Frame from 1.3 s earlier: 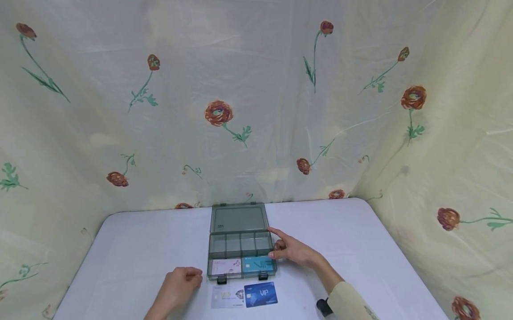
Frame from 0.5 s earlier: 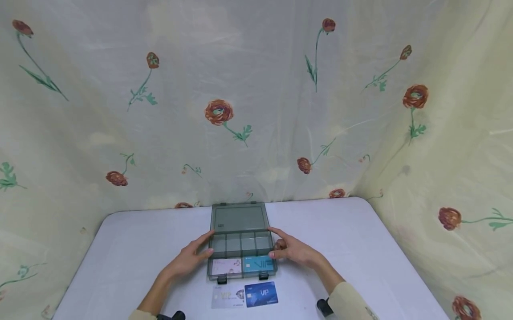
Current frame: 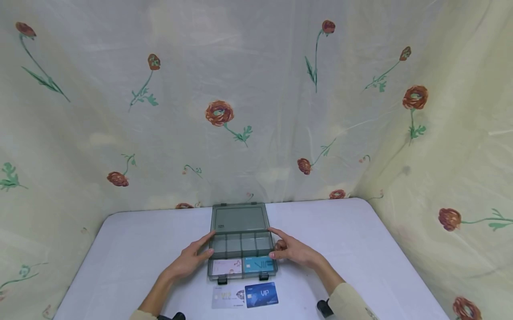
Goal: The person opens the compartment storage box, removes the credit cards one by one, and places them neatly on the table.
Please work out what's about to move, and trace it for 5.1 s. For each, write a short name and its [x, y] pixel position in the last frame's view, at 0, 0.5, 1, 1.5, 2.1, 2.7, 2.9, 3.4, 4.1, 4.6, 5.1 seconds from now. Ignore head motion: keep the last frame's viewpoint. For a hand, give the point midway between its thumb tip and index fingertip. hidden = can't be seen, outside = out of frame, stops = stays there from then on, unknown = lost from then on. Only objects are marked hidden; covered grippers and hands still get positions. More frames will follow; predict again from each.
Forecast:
right hand: [275, 235] [275, 234] [264, 222] [254, 243] stops

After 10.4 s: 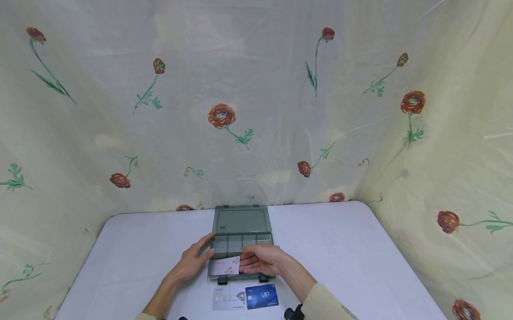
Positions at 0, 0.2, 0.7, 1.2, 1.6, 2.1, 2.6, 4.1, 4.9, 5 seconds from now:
pink patterned card: [226, 266] [229, 265] [230, 264] [234, 258] [242, 258] [250, 278] [262, 306] [267, 316] stops
right hand: [248, 248] [248, 249] [249, 250] [255, 245] [263, 246] [271, 262] [284, 283] [289, 298] stops

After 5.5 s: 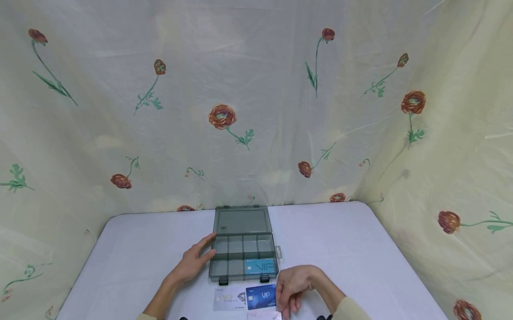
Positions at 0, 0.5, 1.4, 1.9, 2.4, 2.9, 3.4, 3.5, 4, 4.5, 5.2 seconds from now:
right hand: [287, 300] [283, 285] [277, 237] stops

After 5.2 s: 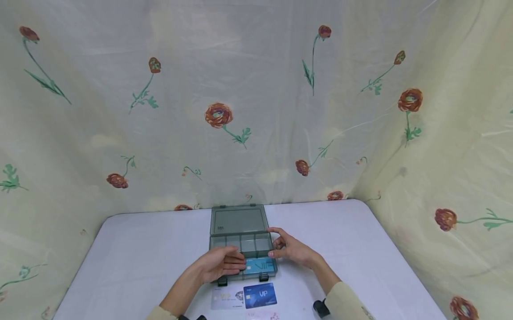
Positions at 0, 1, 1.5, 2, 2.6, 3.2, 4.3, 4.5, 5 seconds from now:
teal VIP card: [259, 265] [260, 264] [261, 263] [262, 262] [263, 262] [263, 263] [261, 262] [259, 260] [247, 263]

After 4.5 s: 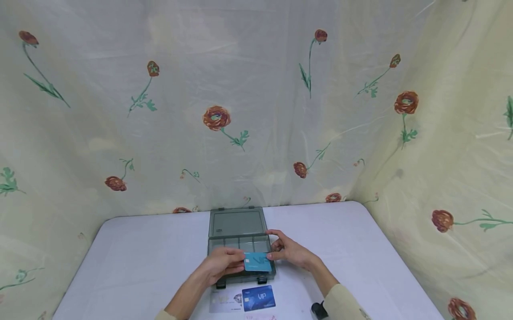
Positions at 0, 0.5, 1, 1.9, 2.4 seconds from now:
teal VIP card: [257, 262] [246, 265] [236, 290] outside outside
left hand: [254, 248] [242, 253] [232, 275] [214, 309] [213, 312]

